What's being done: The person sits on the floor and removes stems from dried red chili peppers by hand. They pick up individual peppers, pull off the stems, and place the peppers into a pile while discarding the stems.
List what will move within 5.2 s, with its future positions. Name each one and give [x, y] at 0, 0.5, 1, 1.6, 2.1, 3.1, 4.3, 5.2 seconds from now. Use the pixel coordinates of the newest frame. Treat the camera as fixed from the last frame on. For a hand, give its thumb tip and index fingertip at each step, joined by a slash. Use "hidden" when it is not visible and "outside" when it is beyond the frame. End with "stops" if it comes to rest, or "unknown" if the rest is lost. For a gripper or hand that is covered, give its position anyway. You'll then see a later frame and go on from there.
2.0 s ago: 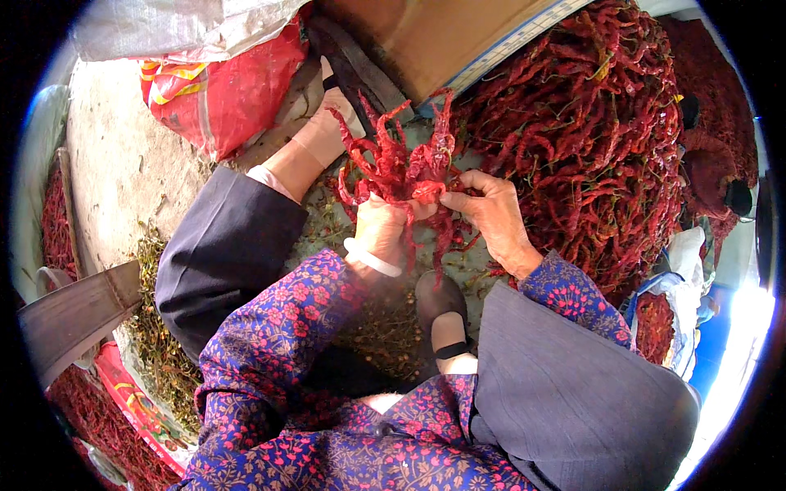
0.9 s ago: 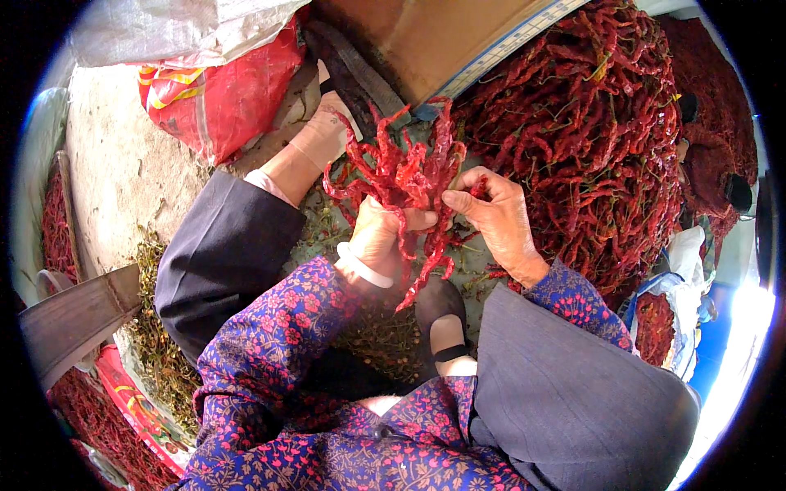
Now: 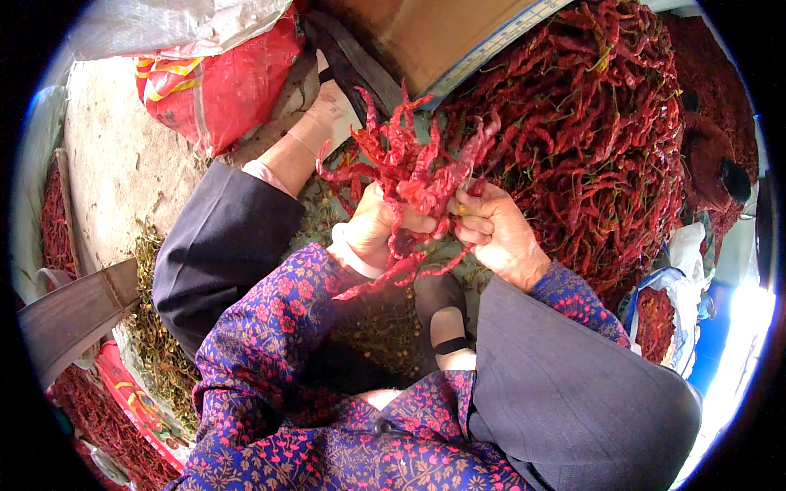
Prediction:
bunch of dried red chilies: [409, 178] [377, 145] [382, 157] [408, 168] [405, 175] [416, 180] [410, 186] [427, 182]
left hand: [430, 221]/[436, 179] [399, 182]/[415, 162] [417, 201]/[409, 168] [435, 220]/[438, 174] [435, 220]/[438, 192] [432, 233]/[442, 191] [440, 223]/[438, 202] [433, 213]/[421, 176]
right hand: [455, 195]/[459, 193] [446, 333]/[442, 334] [428, 217]/[430, 226] [453, 198]/[457, 201] [445, 201]/[448, 203] [462, 190]/[461, 197] [482, 197]/[456, 192] [406, 217]/[420, 180]

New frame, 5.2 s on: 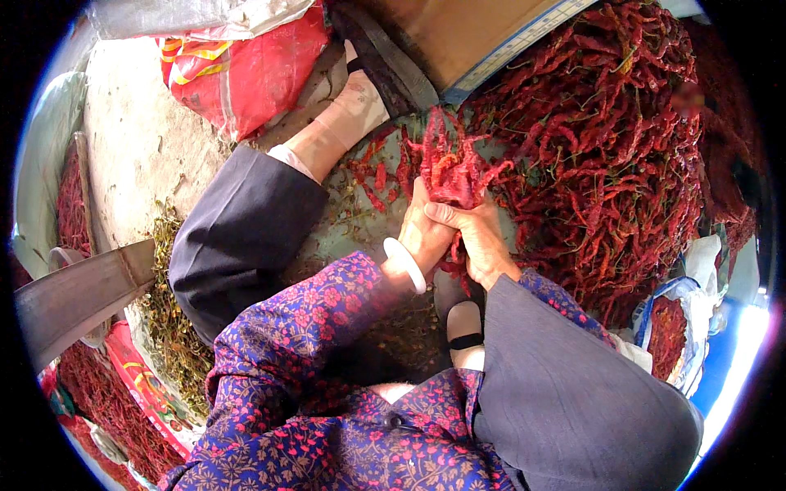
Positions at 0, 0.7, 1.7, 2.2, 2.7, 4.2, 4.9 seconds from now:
bunch of dried red chilies: [452, 174] [486, 157] [644, 431] hidden hidden hidden hidden
small red chili pepper: hidden hidden hidden hidden hidden [379, 203] [358, 195]
left hand: [457, 206]/[446, 169] [460, 214]/[465, 182] [370, 147]/[375, 139] [383, 159]/[385, 151] [389, 160]/[394, 154] [357, 151]/[367, 154] [373, 217]/[377, 198]
right hand: [431, 207]/[445, 172] [472, 166]/[472, 160] [632, 433]/[633, 426] [586, 430]/[604, 423] [559, 341]/[568, 326] [491, 196]/[483, 202] [421, 233]/[422, 243]

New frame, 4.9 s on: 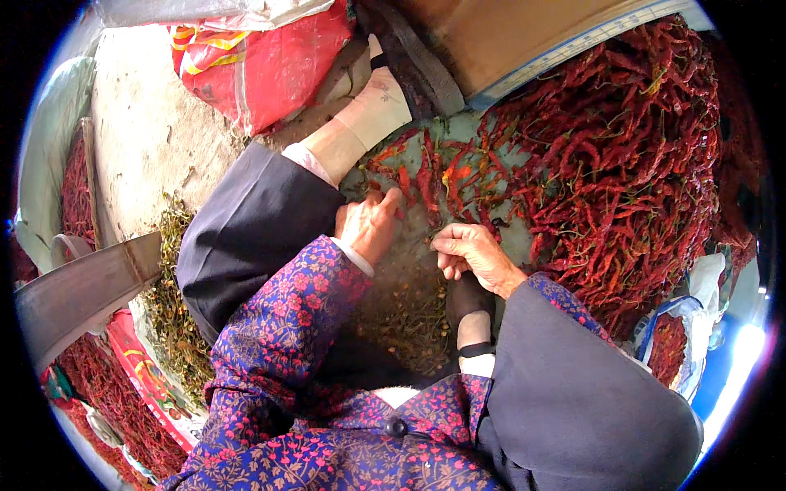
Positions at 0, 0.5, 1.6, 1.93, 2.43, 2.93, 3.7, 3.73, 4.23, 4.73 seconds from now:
small red chili pepper: [375, 196] [420, 211] [437, 236] [443, 252] [426, 270] hidden hidden hidden hidden hidden
wrinkled red-orange chili pepper: [425, 182] [425, 182] [425, 182] [425, 182] [425, 182] [412, 174] [380, 173] [381, 173] [364, 218] [388, 217]
left hand: [388, 219]/[393, 200] [424, 223]/[417, 217] [439, 241]/[437, 241] [441, 257]/[443, 258] [451, 299]/[441, 291] [429, 233]/[436, 249] [328, 161]/[348, 159] [330, 160]/[349, 158] [330, 158]/[339, 176] [344, 162]/[362, 166]
right hand: [438, 239]/[438, 249] [454, 228]/[448, 212] [450, 228]/[450, 224] [454, 237]/[455, 234] [433, 265]/[423, 250] [421, 175]/[422, 161] [502, 178]/[506, 159] [506, 176]/[508, 158] [420, 230]/[412, 231] [413, 243]/[414, 263]

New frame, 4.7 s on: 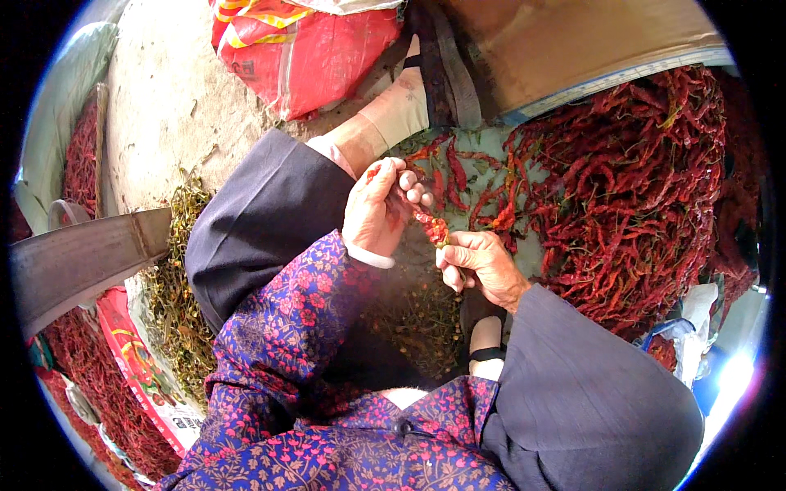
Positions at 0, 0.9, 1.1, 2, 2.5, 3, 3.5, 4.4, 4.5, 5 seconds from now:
wrinkled red-orange chili pepper: [421, 217] [479, 212] [479, 250] [464, 284] [470, 271] [464, 258] [459, 252] [448, 242] [447, 239] hidden
dried red chili pepper: [454, 166] [454, 166] [454, 166] [454, 166] [454, 166] [454, 166] [454, 166] [454, 166] [454, 166] [474, 202]
left hand: [388, 158]/[405, 164] [403, 166]/[418, 148] [473, 271]/[486, 237] [472, 301]/[459, 311] [473, 271]/[463, 292] [465, 266]/[455, 265] [460, 237]/[451, 242] [474, 253]/[462, 262] [471, 249]/[460, 258] [455, 234]/[469, 203]
right hand: [446, 244]/[444, 264] [507, 238]/[506, 258] [486, 255]/[491, 277] [482, 306]/[492, 302] [483, 276]/[493, 294] [477, 263]/[490, 270] [495, 262]/[494, 265] [464, 180]/[472, 172] [463, 179]/[469, 172] [484, 202]/[485, 199]

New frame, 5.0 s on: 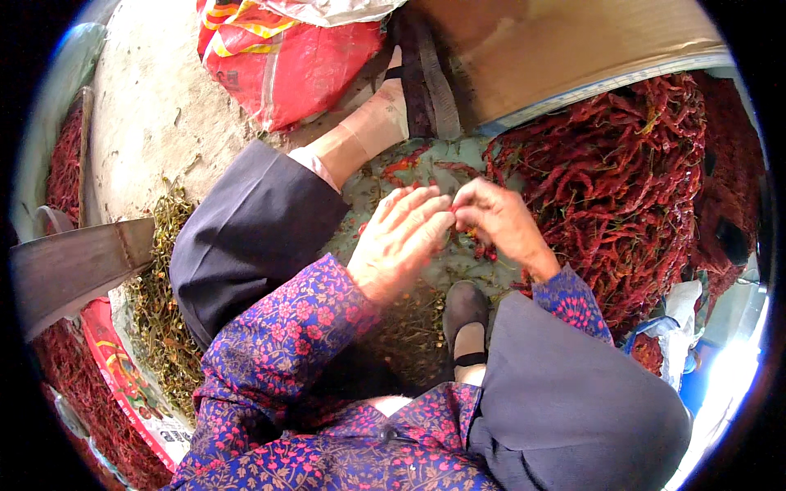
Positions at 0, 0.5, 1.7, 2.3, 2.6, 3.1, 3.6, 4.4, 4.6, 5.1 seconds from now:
dried red chili pepper: [452, 211] [447, 255] [426, 268] hidden hidden hidden hidden hidden hidden hidden
dried red chili pepper: [433, 203] [433, 203] [433, 203] [449, 183] [444, 221] [419, 233] [420, 284] hidden hidden hidden
slender bright red chili pepper: [415, 197] [415, 197] [415, 197] [415, 197] [415, 197] [415, 197] [415, 197] [459, 224] [427, 235] [419, 248]
left hand: [434, 243]/[447, 213] [430, 266]/[446, 244] [455, 304]/[443, 284] [435, 237]/[432, 240] [435, 227]/[441, 211] [434, 236]/[435, 236] [449, 328]/[446, 308] [418, 213]/[417, 217] [423, 219]/[428, 217] [437, 243]/[435, 245]
right hand: [461, 211]/[462, 208] [457, 267]/[459, 268] [455, 258]/[450, 252] [452, 187]/[458, 180] [450, 220]/[449, 206] [445, 218]/[446, 218] [447, 273]/[442, 272] [454, 210]/[452, 207] [435, 230]/[435, 228] [441, 233]/[437, 228]

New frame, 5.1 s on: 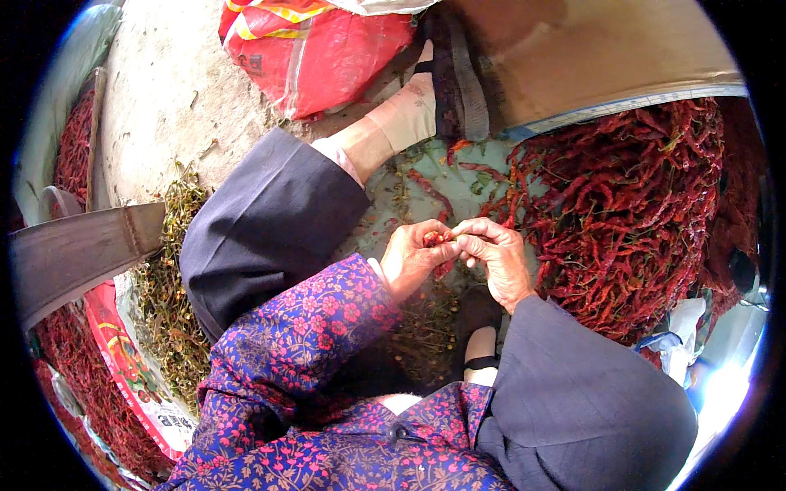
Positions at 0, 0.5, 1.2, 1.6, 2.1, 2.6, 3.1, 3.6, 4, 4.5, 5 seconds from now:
slender bright red chili pepper: [442, 249] [448, 259] [457, 257] [454, 257] [456, 268] [459, 272] [455, 297] [404, 202] [397, 197] [388, 195] [425, 223]
thin curved red chili pepper: [483, 218] [483, 218] [483, 218] [483, 218] [483, 218] [483, 218] [483, 218] [483, 218] [483, 218] [472, 213] [464, 240]
left hand: [459, 245]/[457, 247] [472, 273]/[463, 273] [464, 269]/[456, 269] [461, 271]/[454, 267] [459, 278]/[457, 268] [457, 281]/[454, 270] [453, 305]/[451, 298] [437, 209]/[434, 209] [427, 204]/[414, 204] [423, 199]/[408, 203] [456, 231]/[454, 221]
right hand: [464, 236]/[460, 230] [479, 245]/[480, 251] [503, 236]/[503, 215] [478, 271]/[478, 265] [470, 276]/[471, 290] [468, 275]/[477, 283] [478, 308]/[479, 306] [450, 289]/[447, 291] [463, 243]/[458, 230] [464, 213]/[466, 208] [466, 230]/[458, 231]

